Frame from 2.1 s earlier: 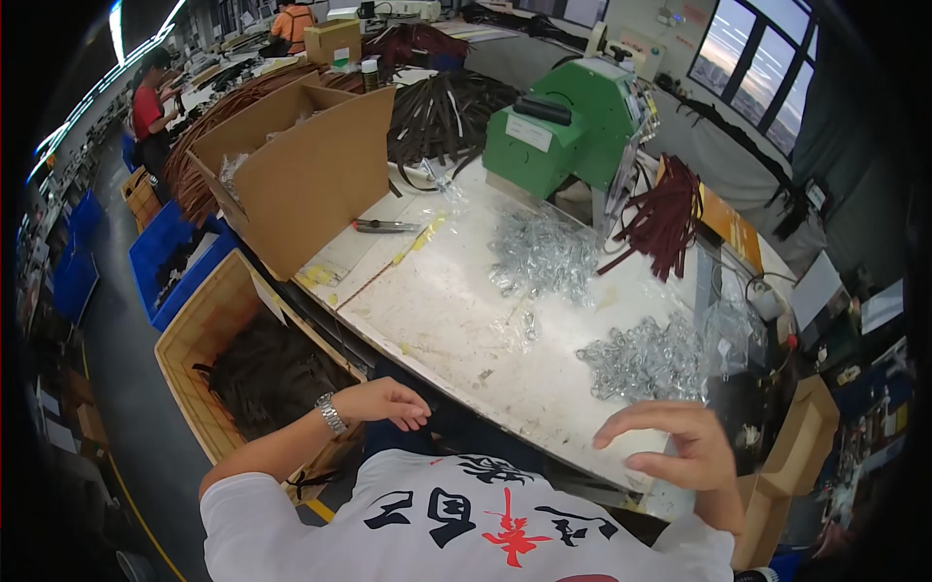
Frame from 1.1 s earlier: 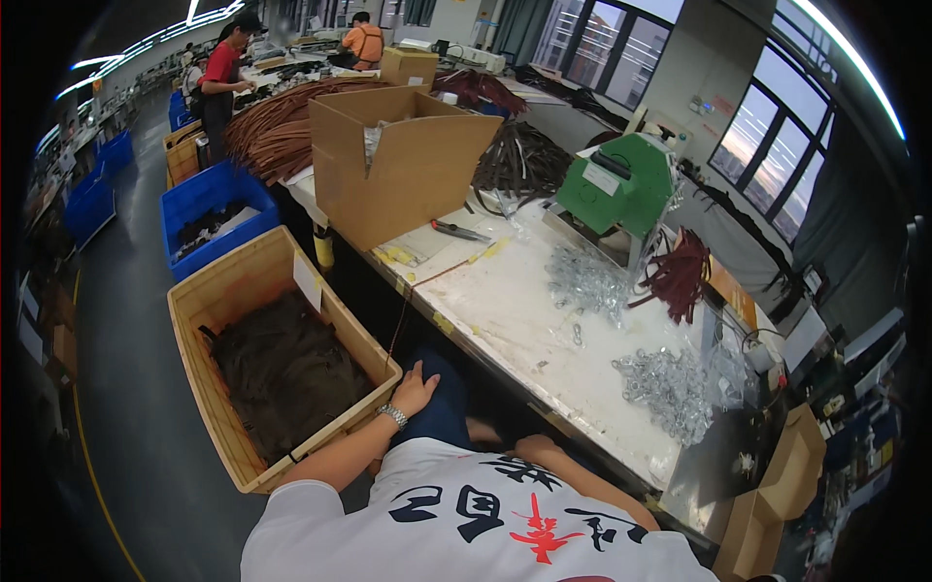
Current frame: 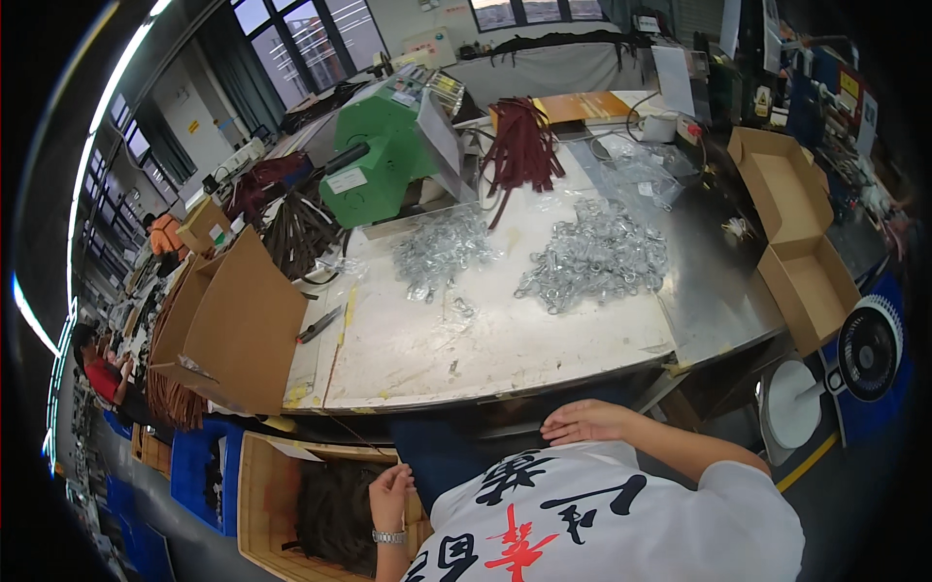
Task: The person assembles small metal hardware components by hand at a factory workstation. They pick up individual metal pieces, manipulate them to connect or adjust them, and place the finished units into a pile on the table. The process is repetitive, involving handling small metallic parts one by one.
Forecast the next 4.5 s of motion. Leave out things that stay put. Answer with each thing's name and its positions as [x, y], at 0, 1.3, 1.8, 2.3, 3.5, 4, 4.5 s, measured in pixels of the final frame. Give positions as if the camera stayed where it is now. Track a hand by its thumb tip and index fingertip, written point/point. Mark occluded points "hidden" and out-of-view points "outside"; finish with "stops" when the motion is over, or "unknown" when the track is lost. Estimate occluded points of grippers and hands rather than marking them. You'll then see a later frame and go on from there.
small metal clasp in clear wrap: [463, 308] [463, 308] [465, 301] [465, 307] [478, 308] [484, 318] [481, 326]
left hand: [404, 472]/[407, 465] [422, 358]/[426, 361] [429, 306]/[426, 303] [457, 299]/[463, 310] [475, 316]/[483, 317] [489, 332]/[494, 336] [477, 343]/[481, 340]
right hand: [557, 414]/[544, 423] [485, 318]/[490, 309] [476, 303]/[480, 297] [475, 303]/[477, 309] [486, 297]/[479, 304] [494, 303]/[480, 317] [499, 301]/[486, 312]

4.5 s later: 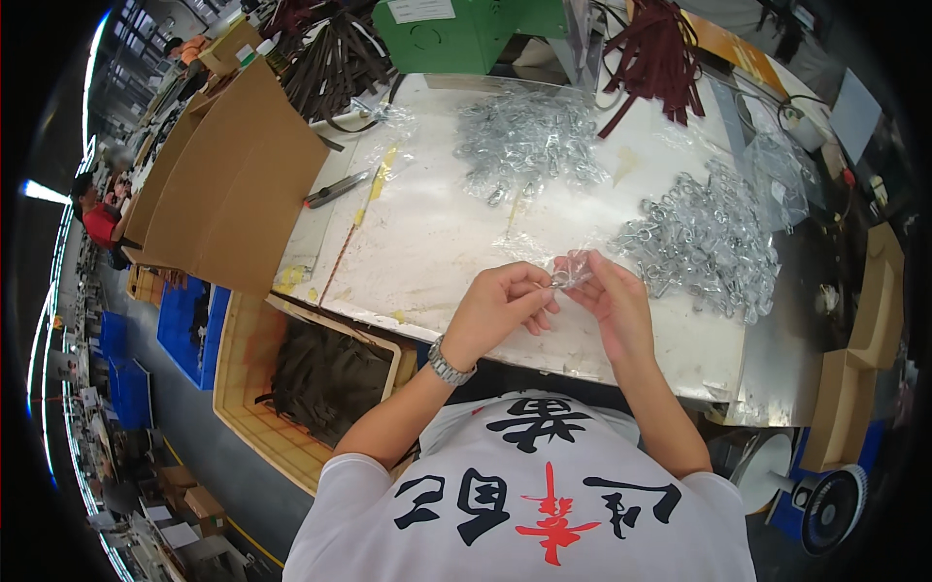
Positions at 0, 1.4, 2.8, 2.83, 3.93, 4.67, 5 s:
small metal clasp in clear wrap: [564, 276] [561, 264] [552, 290] [544, 288] [558, 286] [574, 293] [585, 279]
thin pointed metal tool: hidden [521, 266] hidden hidden [544, 270] [566, 288] [587, 267]
left hand: [547, 293]/[552, 288] [537, 268]/[537, 263] [539, 282]/[539, 282] [541, 282]/[540, 283] [514, 275]/[533, 269] [554, 303]/[572, 270] [567, 284]/[581, 256]
right hand: [599, 255]/[574, 257] [591, 250]/[571, 240] [545, 303]/[544, 299] [547, 303]/[546, 299] [566, 287]/[557, 307] [577, 296]/[566, 306] [585, 291]/[572, 305]

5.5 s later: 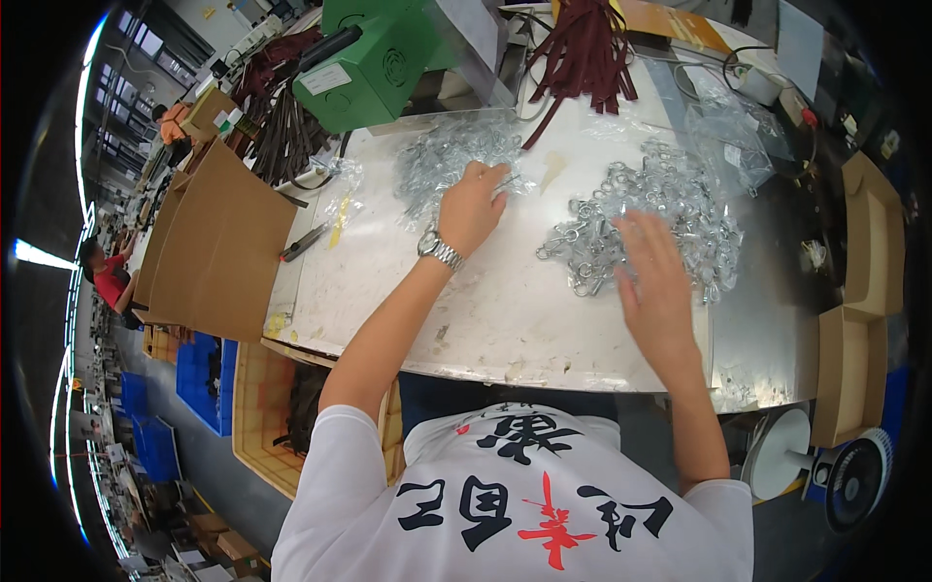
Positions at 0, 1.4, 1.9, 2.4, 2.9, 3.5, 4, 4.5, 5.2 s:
small metal clasp in clear wrap: hidden hidden hidden [490, 230] [493, 278] [502, 293] [508, 256] [522, 285] [521, 294]
thin pointed metal tool: hidden [510, 168] [500, 180] [450, 217] [460, 259] [471, 280] [482, 282] [494, 283] [475, 280]
left hand: [500, 194]/[506, 179] [496, 180]/[491, 182] [489, 186]/[490, 184] [477, 223]/[479, 220] [484, 269]/[485, 273] [493, 277]/[487, 285] [483, 257]/[492, 259] [518, 298]/[529, 301] [506, 289]/[507, 292]
right hand: [626, 274]/[622, 225] [569, 261]/[559, 234] [574, 262]/[567, 247] [487, 241]/[488, 240] [500, 285]/[503, 296] [504, 305]/[505, 308] [520, 257]/[508, 258] [533, 266]/[509, 272] [539, 290]/[531, 282]

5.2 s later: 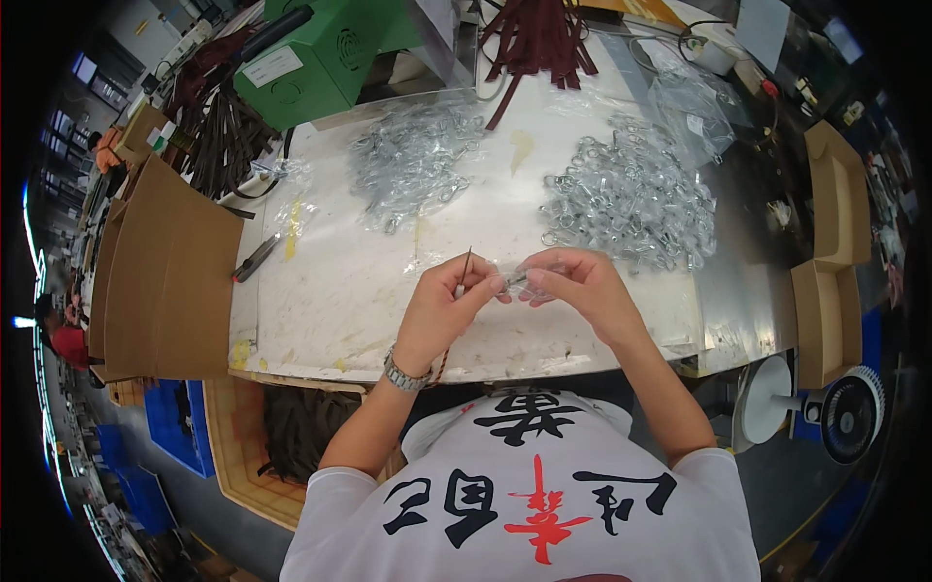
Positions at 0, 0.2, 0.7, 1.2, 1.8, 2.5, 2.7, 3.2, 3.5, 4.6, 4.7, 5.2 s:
small metal clasp in clear wrap: [515, 284] [521, 294] [511, 297] [526, 253] [522, 262] [520, 267] [521, 272] [519, 275] [515, 269] [523, 267] [518, 267] [489, 288]
thin pointed metal tool: [463, 275] [475, 270] [474, 285] [481, 282] [491, 278] [496, 283] [495, 286] [490, 287] [472, 286] [490, 286] [491, 290] [455, 271]
left hand: [499, 280]/[499, 283] [509, 286]/[503, 288] [503, 281]/[497, 286] [510, 270]/[517, 266] [524, 295]/[525, 289] [525, 287]/[542, 289] [525, 290]/[540, 290] [522, 292]/[531, 282] [501, 286]/[509, 274] [510, 279]/[495, 240] [512, 282]/[501, 243] [485, 285]/[489, 286]
right hand: [535, 278]/[524, 270] [537, 303]/[530, 300] [513, 309]/[516, 320] [529, 256]/[514, 261] [518, 267]/[504, 273] [544, 249]/[516, 256] [541, 250]/[513, 259] [539, 256]/[513, 263] [548, 244]/[520, 253] [533, 259]/[509, 246] [528, 265]/[511, 248] [504, 299]/[478, 271]

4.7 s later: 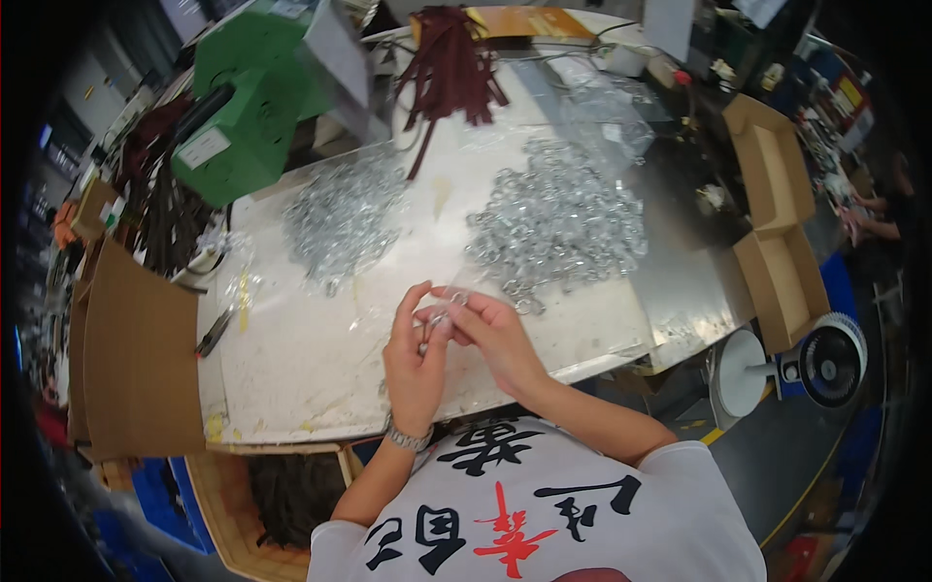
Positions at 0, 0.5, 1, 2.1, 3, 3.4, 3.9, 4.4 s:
small metal clasp in clear wrap: [446, 308] [423, 334] [414, 332] [457, 328] [452, 303] hidden hidden hidden
thin pointed metal tool: [425, 336] [387, 325] hidden hidden [440, 315] [409, 321] [451, 328] [442, 333]
left hand: [443, 325]/[425, 290] [418, 332]/[423, 332] [423, 325]/[421, 321] [437, 345]/[454, 308] [447, 317]/[456, 291] [424, 327]/[434, 323] [462, 338]/[473, 337] [454, 340]/[463, 343]
right hand: [453, 306]/[437, 292] [438, 342]/[411, 320] [433, 353]/[435, 339] [474, 326]/[467, 327] [461, 316]/[457, 327] [577, 218]/[588, 191] [775, 390]/[768, 388] [793, 367]/[778, 366]

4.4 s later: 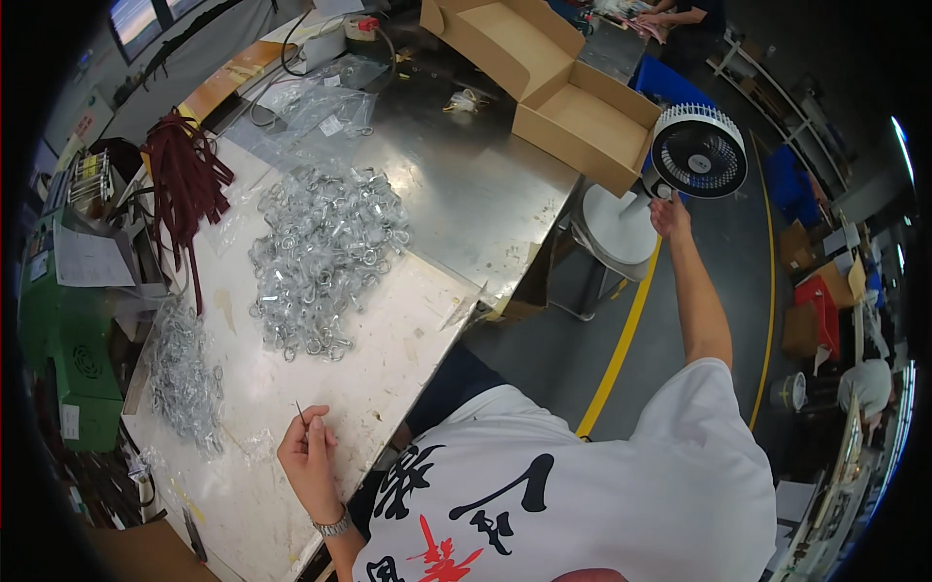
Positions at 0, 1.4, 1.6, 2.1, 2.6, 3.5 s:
thin pointed metal tool: [303, 419] [303, 417] [303, 416] [305, 414] [209, 452] [202, 409]
left hand: [315, 417]/[326, 413] [316, 417]/[325, 411] [315, 417]/[325, 411] [315, 414]/[326, 410] [213, 444]/[214, 439] [202, 404]/[193, 393]
right hand: [672, 188]/[656, 197] [664, 186]/[657, 194] [664, 185]/[655, 193] [650, 209]/[644, 215] [426, 361]/[422, 361] [299, 424]/[303, 430]

